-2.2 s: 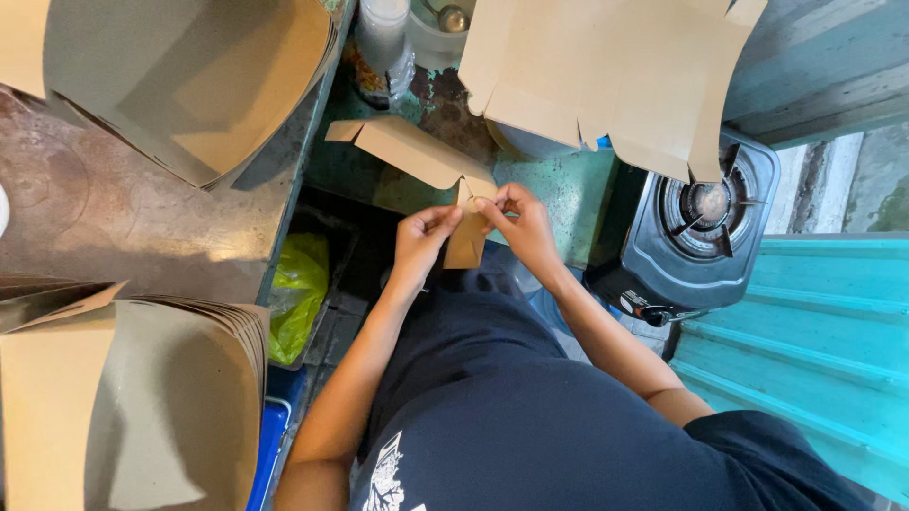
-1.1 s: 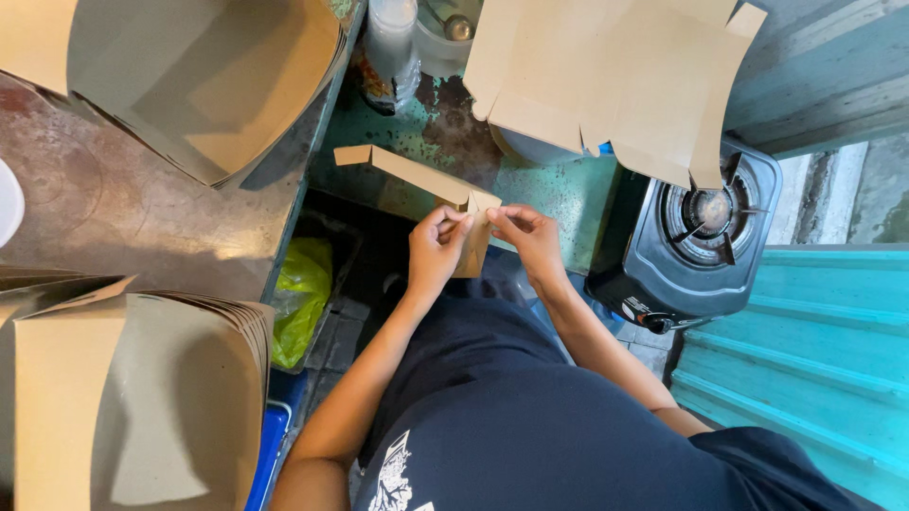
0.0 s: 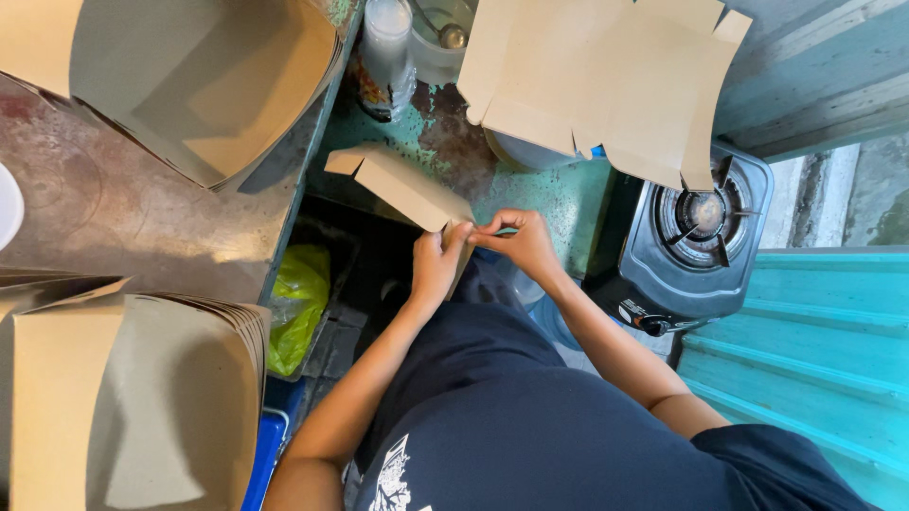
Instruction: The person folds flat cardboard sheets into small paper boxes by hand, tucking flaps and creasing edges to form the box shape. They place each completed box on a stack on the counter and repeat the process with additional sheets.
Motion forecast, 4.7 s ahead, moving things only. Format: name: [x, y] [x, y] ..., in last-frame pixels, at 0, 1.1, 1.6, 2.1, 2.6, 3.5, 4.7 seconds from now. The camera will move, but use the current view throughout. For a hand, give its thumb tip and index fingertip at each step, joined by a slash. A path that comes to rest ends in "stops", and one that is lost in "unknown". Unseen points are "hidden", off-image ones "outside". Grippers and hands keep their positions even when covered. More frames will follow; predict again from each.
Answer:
brown folded cardboard box: [419, 202] [424, 231] [453, 237] [426, 189] [423, 184] [418, 174] [418, 166]
left hand: [467, 227]/[460, 226] [465, 230]/[462, 226] [460, 241]/[461, 217] [420, 204]/[428, 196] [442, 185]/[444, 181] [466, 183]/[460, 175] [468, 186]/[469, 180]
right hand: [476, 238]/[487, 238] [481, 240]/[475, 230] [462, 206]/[443, 186] [466, 214]/[456, 195] [470, 193]/[468, 178] [484, 180]/[479, 165] [483, 185]/[477, 168]

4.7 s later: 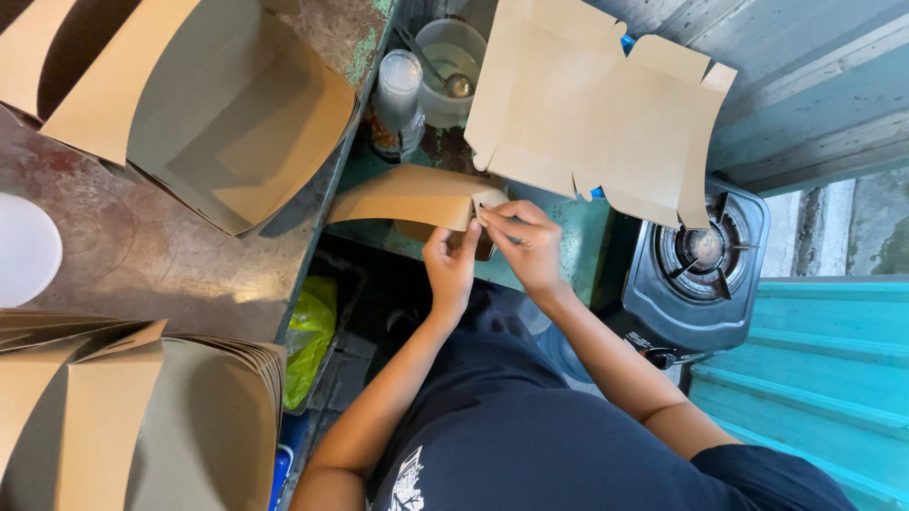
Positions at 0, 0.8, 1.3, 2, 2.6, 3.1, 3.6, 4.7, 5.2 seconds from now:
brown folded cardboard box: [426, 206] [420, 237] [428, 247] [409, 245] [433, 226] [440, 267] [432, 219] [444, 224] [439, 213]
left hand: [474, 224]/[474, 218] [479, 240]/[487, 227] [481, 245]/[478, 238] [471, 225]/[441, 198] [399, 223]/[407, 237] [406, 248]/[406, 254] [449, 263]/[445, 255] [461, 258]/[461, 248] [443, 262]/[443, 244]
right hand: [488, 224]/[483, 208] [489, 232]/[486, 220] [499, 232]/[492, 212] [508, 260]/[498, 230] [459, 261]/[436, 238] [448, 249]/[445, 239] [476, 271]/[478, 262] [484, 265]/[480, 254] [472, 261]/[476, 254]

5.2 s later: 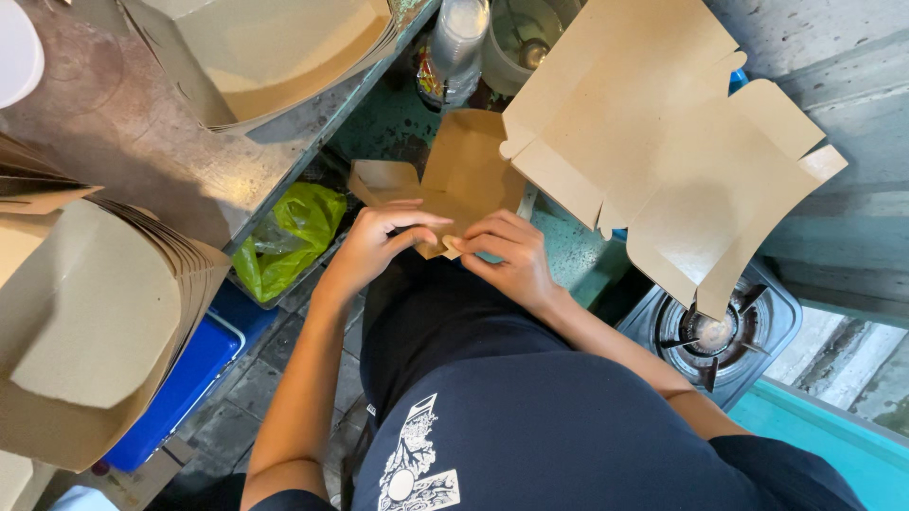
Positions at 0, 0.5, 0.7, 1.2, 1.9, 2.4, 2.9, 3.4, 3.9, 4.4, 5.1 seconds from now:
brown folded cardboard box: [447, 187] [445, 191] [441, 181] [439, 182] [444, 202] [448, 202] [450, 243] [424, 223] [449, 140] [462, 133] [318, 17]
left hand: [432, 238]/[440, 220] [423, 236]/[429, 217] [432, 243]/[440, 223] [437, 249]/[444, 231] [436, 262]/[439, 232] [436, 251]/[440, 236] [398, 211]/[369, 193] [353, 229]/[299, 45] [423, 148]/[273, 22] [464, 191]/[315, 145] [286, 106]/[291, 92]
right hand: [459, 251]/[465, 246] [454, 257]/[460, 255] [456, 256]/[461, 250] [460, 257]/[459, 245] [455, 250]/[452, 238] [450, 248]/[452, 241] [452, 255]/[454, 234] [570, 198]/[576, 189] [591, 102]/[598, 114] [581, 168]/[587, 177] [391, 239]/[383, 205]

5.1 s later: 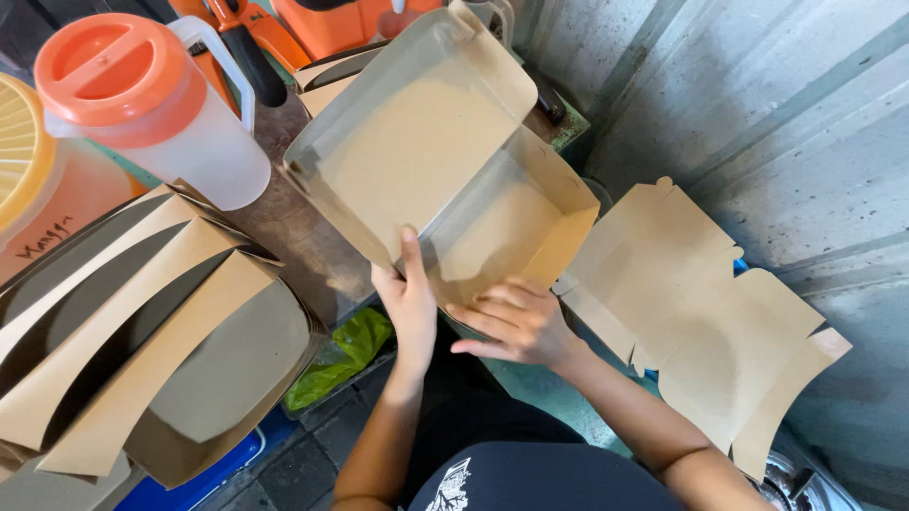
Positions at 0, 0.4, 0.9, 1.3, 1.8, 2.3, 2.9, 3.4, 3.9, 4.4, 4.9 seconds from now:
brown folded cardboard box: [447, 185] [420, 148] [435, 112] [429, 126] [446, 170] [419, 150] [411, 163] stops
left hand: [411, 231]/[412, 225] [348, 159]/[352, 171] [331, 203]/[342, 194] [344, 232]/[353, 199] [353, 218]/[340, 188] [341, 190]/[331, 172] [346, 206]/[341, 193] [406, 188]/[387, 177] [400, 202]/[362, 170] [543, 256]/[540, 221] [575, 263]/[566, 232]
right hand: [461, 336]/[460, 308] [516, 157]/[507, 145] [514, 121]/[506, 109] [501, 126]/[495, 120] [487, 151]/[487, 144] [482, 146]/[487, 126] [473, 160]/[479, 131] [443, 184]/[437, 165] [424, 193]/[413, 161] [706, 338]/[744, 328] [728, 392]/[785, 405]

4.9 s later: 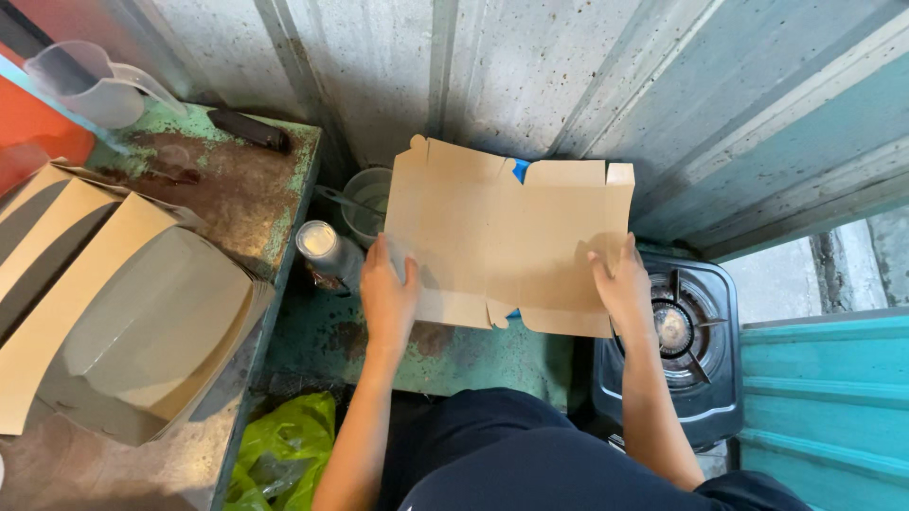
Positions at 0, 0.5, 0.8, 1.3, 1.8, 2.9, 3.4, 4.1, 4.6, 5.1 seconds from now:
brown die-cut cardboard sheet: [508, 238] [508, 237] [517, 237] [459, 302] [389, 333] [368, 404] [346, 409] [368, 389] [383, 391] [381, 390]
left hand: [407, 255]/[380, 233] [405, 261]/[379, 233] [405, 259]/[385, 245] [297, 300]/[299, 280] [336, 356]/[282, 330] [324, 382]/[318, 368] [324, 346]/[325, 343] [338, 351]/[328, 336] [364, 351]/[340, 332] [371, 356]/[306, 347]
right hand: [593, 255]/[634, 233] [594, 259]/[625, 231] [625, 249]/[644, 235] [607, 343]/[597, 324] [515, 355]/[498, 324] [390, 345]/[377, 331] [393, 355]/[364, 348] [384, 363]/[370, 339] [374, 321]/[371, 340] [369, 336]/[371, 331]

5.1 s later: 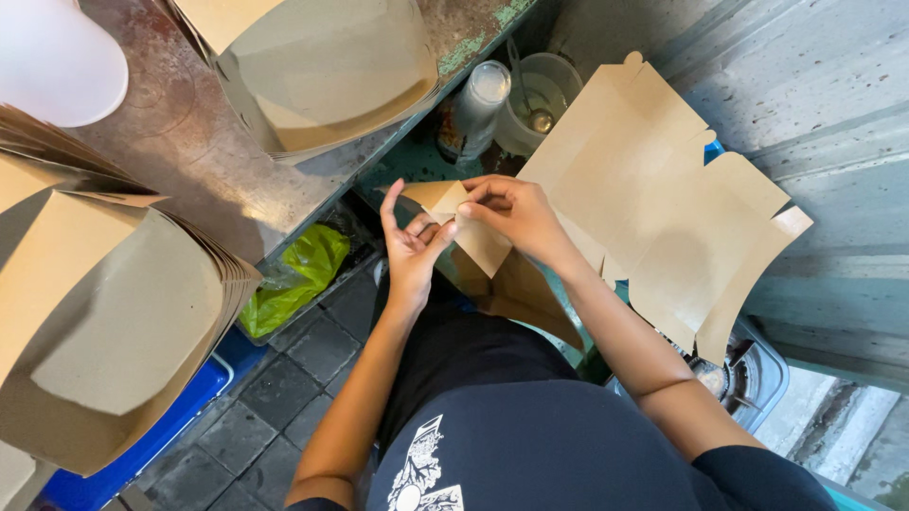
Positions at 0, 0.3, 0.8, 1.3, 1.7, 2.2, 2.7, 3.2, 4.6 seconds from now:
brown die-cut cardboard sheet: [486, 258] [483, 258] [473, 257] [477, 257] [470, 247] [469, 247] [469, 249] [476, 249] [440, 241]
left hand: [453, 229]/[400, 182] [460, 238]/[407, 192] [462, 247]/[409, 202] [455, 246]/[385, 193] [451, 239]/[370, 196] [443, 224]/[373, 188] [440, 231]/[441, 227] [427, 227]/[425, 226] [443, 243]/[430, 224]
right hand: [469, 210]/[469, 208] [467, 206]/[472, 202] [465, 223]/[476, 221] [467, 226]/[471, 223] [468, 226]/[470, 219] [473, 229]/[475, 221] [469, 218]/[471, 212] [477, 223]/[472, 217] [466, 219]/[477, 207]

